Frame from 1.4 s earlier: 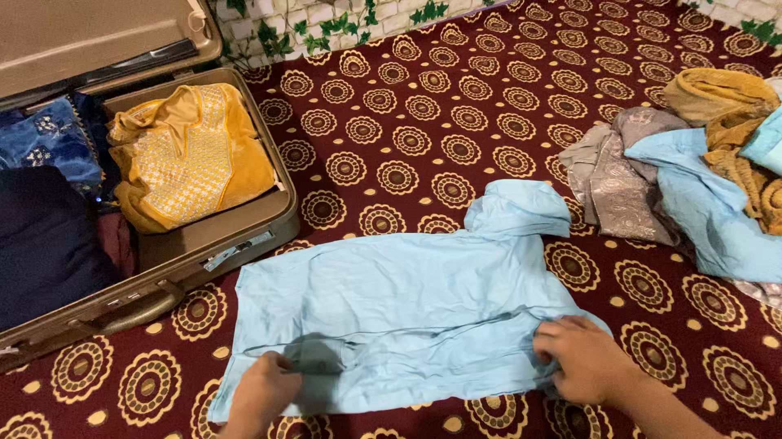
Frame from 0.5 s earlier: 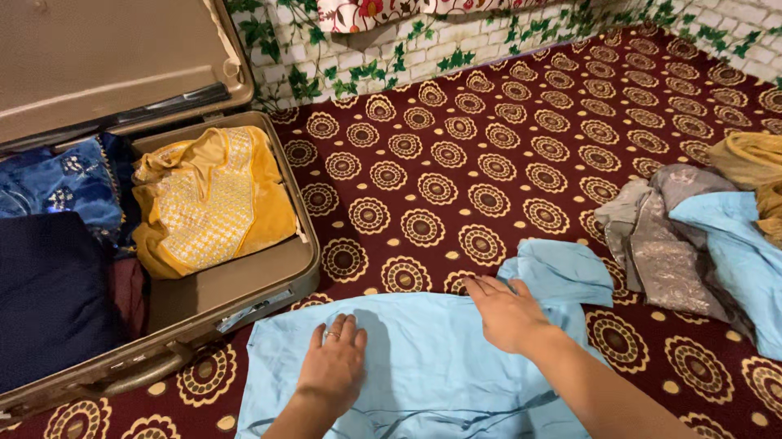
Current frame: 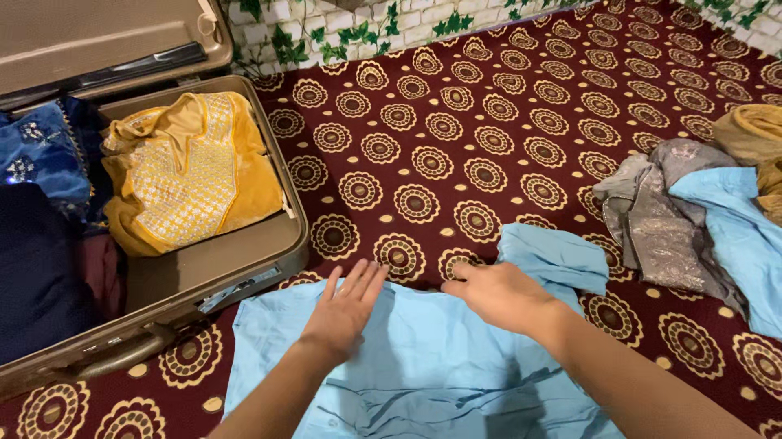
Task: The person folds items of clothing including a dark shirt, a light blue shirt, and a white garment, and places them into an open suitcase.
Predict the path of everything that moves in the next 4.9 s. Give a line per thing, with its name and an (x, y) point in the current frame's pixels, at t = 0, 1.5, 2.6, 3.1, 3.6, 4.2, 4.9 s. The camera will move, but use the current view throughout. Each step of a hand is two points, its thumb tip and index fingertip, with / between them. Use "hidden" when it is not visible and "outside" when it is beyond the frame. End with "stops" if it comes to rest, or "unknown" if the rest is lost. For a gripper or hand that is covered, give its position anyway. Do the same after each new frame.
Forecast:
light blue shirt: (422, 363) (451, 389) (466, 389) (461, 401) (451, 402) (457, 408) (458, 409)
left hand: (356, 325)/(380, 262) (285, 402)/(308, 358) (288, 405)/(309, 362) (373, 385)/(360, 353) (422, 409)/(433, 366) (340, 415)/(368, 378) (308, 438)/(345, 398)
right hand: (477, 295)/(449, 290) (610, 351)/(630, 352) outside/(760, 337) (587, 378)/(572, 367) (579, 371)/(535, 345) (599, 378)/(556, 346) (605, 360)/(579, 336)

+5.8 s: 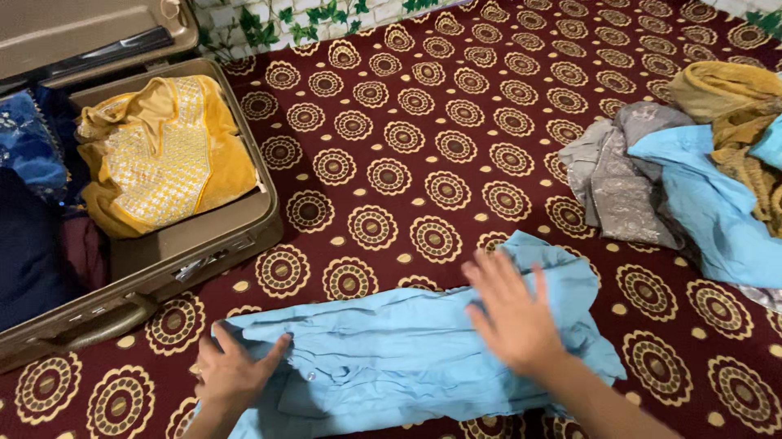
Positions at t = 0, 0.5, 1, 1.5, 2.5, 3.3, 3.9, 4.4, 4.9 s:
light blue shirt: (415, 354) (418, 351) (474, 348) (482, 343) (463, 328) (23, 214) outside outside outside
left hand: (286, 339)/(214, 318) (300, 342)/(259, 332) (414, 319)/(395, 312) (402, 334)/(375, 326) (453, 342)/(396, 298) outside (2, 233)/outside outside (2, 230)/outside
right hand: (480, 304)/(480, 266) (437, 341)/(432, 296) (459, 320)/(462, 289) (411, 318)/(416, 299) (482, 298)/(514, 266) (36, 138)/(105, 97) outside/(5, 23) outside outside

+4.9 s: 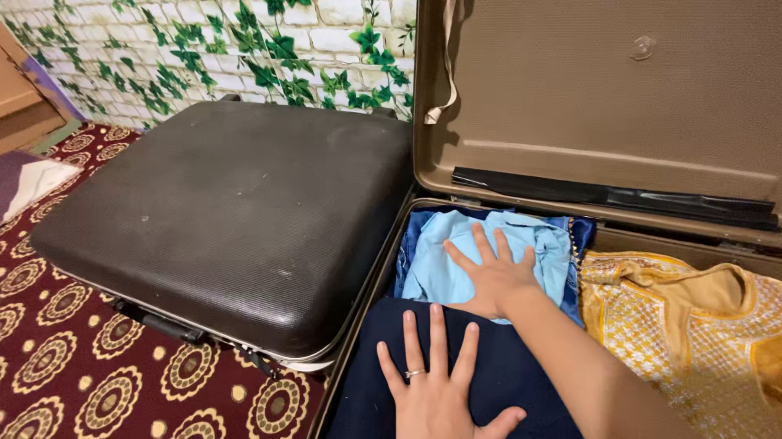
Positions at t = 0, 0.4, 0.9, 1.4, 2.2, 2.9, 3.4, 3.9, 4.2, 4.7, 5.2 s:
left hand: (522, 412)/(468, 325) (514, 413)/(465, 329) (502, 414)/(467, 327) (499, 423)/(469, 341) unknown
right hand: (444, 318)/(446, 247) (482, 306)/(492, 261) (489, 383)/(497, 325) outside unknown

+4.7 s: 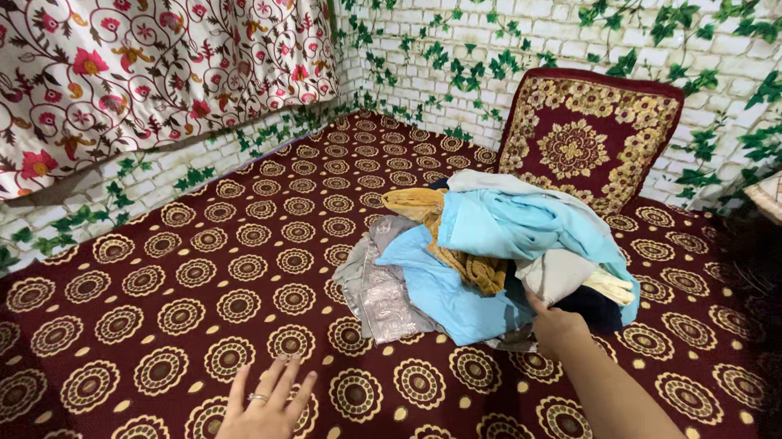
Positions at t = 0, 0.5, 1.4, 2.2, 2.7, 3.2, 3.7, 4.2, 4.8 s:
left hand: (312, 423)/(309, 371) (287, 423)/(289, 367) outside unknown
right hand: (550, 345)/(541, 330) (533, 291)/(534, 293) outside outside unknown

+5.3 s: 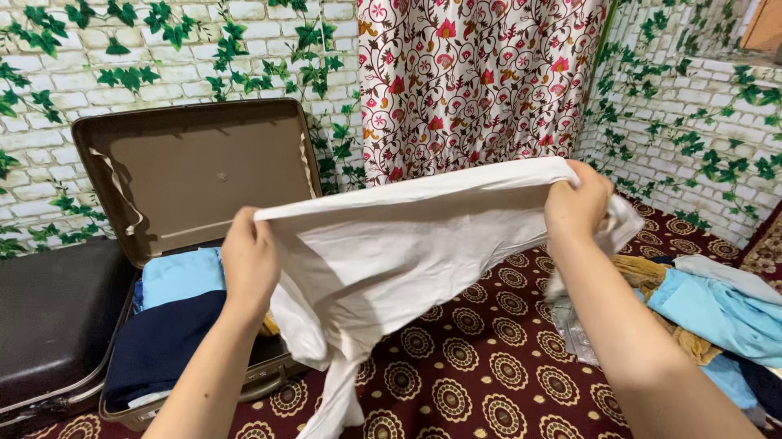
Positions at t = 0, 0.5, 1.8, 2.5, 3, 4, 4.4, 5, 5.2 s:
white trousers: (391, 250) (303, 196) (390, 425) outside outside outside outside outside outside
left hand: (260, 215)/(268, 216) (96, 144)/(55, 117) (353, 405)/(351, 368) outside outside (314, 424)/(294, 408) (291, 429)/(275, 395) outside outside
right hand: (562, 187)/(559, 167) (631, 126)/(631, 102) (531, 385)/(525, 341) (535, 409)/(524, 393) outside (561, 385)/(581, 364) (474, 419)/(476, 386) (430, 414)/(419, 372) (418, 408)/(406, 362)

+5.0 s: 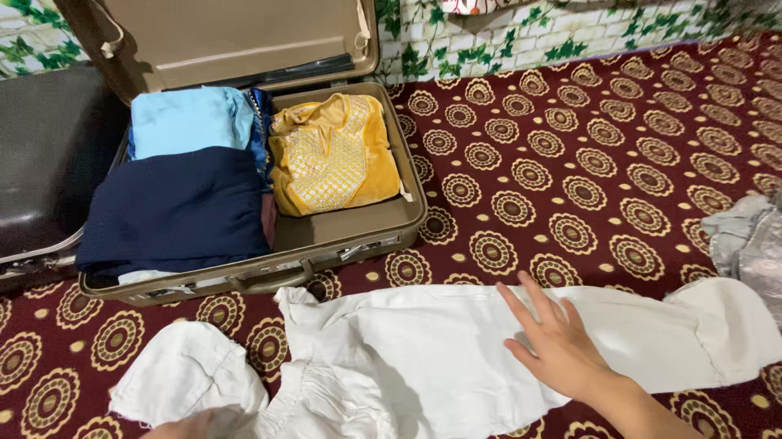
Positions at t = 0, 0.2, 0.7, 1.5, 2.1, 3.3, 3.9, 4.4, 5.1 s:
white trousers: (428, 356) (424, 357) (397, 334) (464, 345) (518, 345) (440, 344) (414, 344) (430, 354) (454, 354)
left hand: (215, 388)/(202, 379) (203, 384)/(193, 363) (333, 287)/(347, 272) (336, 421)/(367, 367) (338, 398)/(379, 369) (146, 325)/(160, 330) (213, 327)/(171, 313) (382, 390)/(369, 321) (356, 356)/(358, 329)
right hand: (509, 342)/(500, 285) (498, 336)/(487, 272) (440, 389)/(428, 258) (612, 174)/(512, 193) outside outside (699, 337)/(718, 355) (733, 320)/(757, 339) (767, 334)/(758, 343)

